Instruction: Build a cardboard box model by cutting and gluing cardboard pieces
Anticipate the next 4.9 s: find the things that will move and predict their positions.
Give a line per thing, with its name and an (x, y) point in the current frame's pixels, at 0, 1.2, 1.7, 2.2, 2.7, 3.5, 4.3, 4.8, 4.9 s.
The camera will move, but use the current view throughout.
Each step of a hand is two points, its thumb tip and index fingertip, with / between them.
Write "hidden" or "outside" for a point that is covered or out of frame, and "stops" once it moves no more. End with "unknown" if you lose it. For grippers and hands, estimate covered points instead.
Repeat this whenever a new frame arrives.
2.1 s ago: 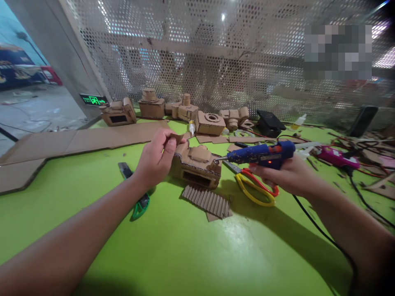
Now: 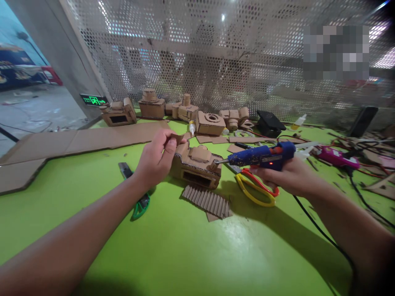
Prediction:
blue hot glue gun: (263, 155) hidden (344, 206) stops
small cardboard piece: (178, 137) (186, 138) (195, 159) (215, 163) stops
left hand: (176, 141)/(179, 139) (181, 145)/(188, 134) (198, 163)/(200, 156) (191, 157)/(194, 149) (192, 157)/(194, 152) (192, 158)/(194, 153) (191, 157)/(191, 157) stops

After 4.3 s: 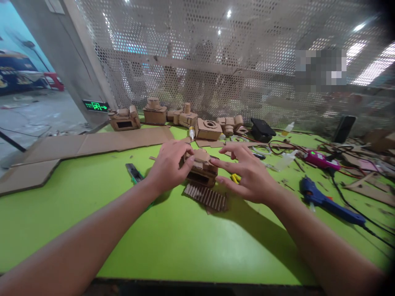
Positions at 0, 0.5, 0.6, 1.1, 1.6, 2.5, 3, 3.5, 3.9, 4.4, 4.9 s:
cardboard camera model: (201, 169) (201, 169) (201, 169) (201, 169) (201, 169) (206, 171) (198, 158) (201, 160) (201, 166) (201, 168) (202, 169)
left hand: (193, 157)/(193, 157) (193, 157)/(193, 156) (193, 157)/(193, 156) (202, 168)/(205, 150) (218, 187)/(218, 161) (214, 184)/(219, 157) (185, 151)/(174, 120) (190, 159)/(191, 141) (188, 164)/(188, 140) stops
right hand: (218, 179)/(210, 163) (219, 179)/(212, 155) (230, 166)/(224, 143) (253, 145)/(254, 161) (242, 152)/(246, 165) (242, 154)/(237, 147) (217, 171)/(228, 139) (228, 161)/(228, 142) (224, 173)/(228, 146) (223, 175)/(228, 149) (222, 177)/(229, 151)

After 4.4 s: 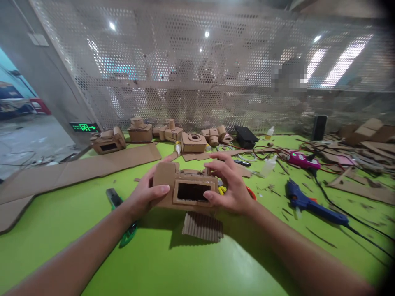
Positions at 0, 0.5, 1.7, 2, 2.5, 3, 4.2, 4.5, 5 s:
cardboard camera model: (185, 187) (185, 189) (183, 184) (173, 166) (172, 161) (152, 143) (167, 156) (165, 158) (173, 169)
red and yellow scissors: (236, 192) (236, 192) (236, 192) (236, 192) (236, 192) (236, 192) (236, 192) (236, 192) (234, 177)
corrugated cardboard strip: (203, 227) (203, 227) (203, 227) (203, 227) (203, 227) (220, 203) (183, 209) stops
left hand: (167, 188)/(169, 160) (167, 190)/(169, 159) (165, 190)/(167, 159) (157, 173)/(159, 157) (151, 167)/(158, 158) (127, 156)/(142, 149) (153, 167)/(160, 161) (150, 167)/(158, 161) (156, 168)/(163, 162)
right hand: (203, 195)/(204, 168) (201, 197)/(205, 171) (205, 195)/(210, 166) (277, 147)/(277, 143) (217, 240)/(221, 186) (220, 211)/(223, 221) outside (260, 231)/(243, 206) (243, 188)/(236, 172)

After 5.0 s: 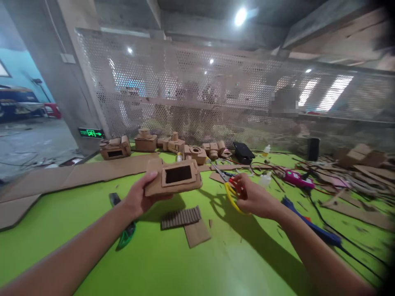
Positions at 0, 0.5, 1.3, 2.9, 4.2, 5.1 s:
cardboard camera model: (173, 178) (177, 187) (186, 204) (184, 199) (182, 196) (183, 195)
red and yellow scissors: (231, 188) (233, 186) (228, 191) (232, 188) (238, 184) (234, 188)
left hand: (160, 175)/(166, 170) (160, 180)/(171, 178) (166, 189)/(174, 192) (166, 184)/(172, 194) (163, 182)/(174, 185) (168, 187)/(170, 171)
right hand: (239, 200)/(233, 184) (231, 193)/(234, 179) (226, 202)/(231, 186) (233, 197)/(234, 183) (239, 194)/(242, 182) (237, 197)/(241, 186)

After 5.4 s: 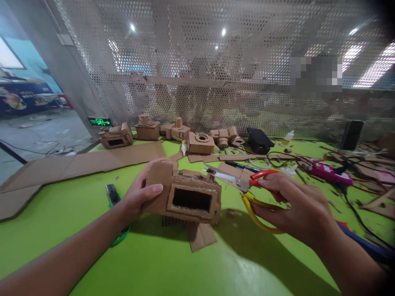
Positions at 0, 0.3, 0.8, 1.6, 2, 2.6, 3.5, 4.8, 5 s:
cardboard camera model: (183, 194) (184, 191) (181, 184) (184, 185) (181, 180) (180, 182) (178, 184) (178, 162) (179, 160)
red and yellow scissors: (250, 189) (253, 186) (257, 182) (255, 184) (257, 182) (255, 183) (250, 184) (258, 192) (251, 195)
left hand: (164, 187)/(167, 163) (164, 186)/(167, 162) (168, 186)/(160, 155) (173, 195)/(163, 159) (174, 195)/(159, 156) (177, 201)/(158, 158) (183, 205)/(158, 158) (165, 186)/(155, 151) (167, 184)/(151, 151)
right hand: (253, 197)/(261, 187) (260, 194)/(262, 189) (260, 194)/(265, 179) (255, 192)/(261, 184) (259, 191)/(268, 183) (252, 191)/(263, 181) (249, 191)/(259, 185) (251, 195)/(253, 185) (245, 197)/(249, 190)

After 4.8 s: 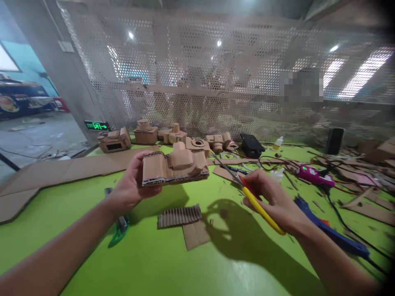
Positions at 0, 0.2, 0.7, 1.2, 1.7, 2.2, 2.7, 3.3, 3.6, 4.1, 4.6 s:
cardboard camera model: (175, 165) (176, 163) (176, 164) (176, 164) (176, 164) (178, 165) (177, 168) (175, 169) (175, 169) (174, 179) (171, 188)
red and yellow scissors: (248, 192) (241, 195) (239, 200) (239, 199) (238, 197) (245, 194) (247, 202) (247, 201) (246, 199) (247, 210) (245, 216)
left hand: (163, 187)/(154, 155) (164, 185)/(150, 154) (168, 191)/(149, 157) (169, 191)/(151, 157) (169, 188)/(150, 156) (165, 190)/(152, 156) (163, 190)/(154, 156) (160, 189)/(154, 156) (159, 188)/(153, 156) (155, 194)/(159, 162) (152, 194)/(161, 167)
right hand: (241, 195)/(243, 186) (236, 196)/(239, 191) (230, 204)/(236, 195) (228, 204)/(236, 195) (227, 211)/(238, 195) (235, 198)/(242, 192) (239, 209)/(242, 198) (240, 210)/(244, 198) (240, 208)/(245, 196) (241, 218)/(241, 206) (241, 221)/(239, 212)

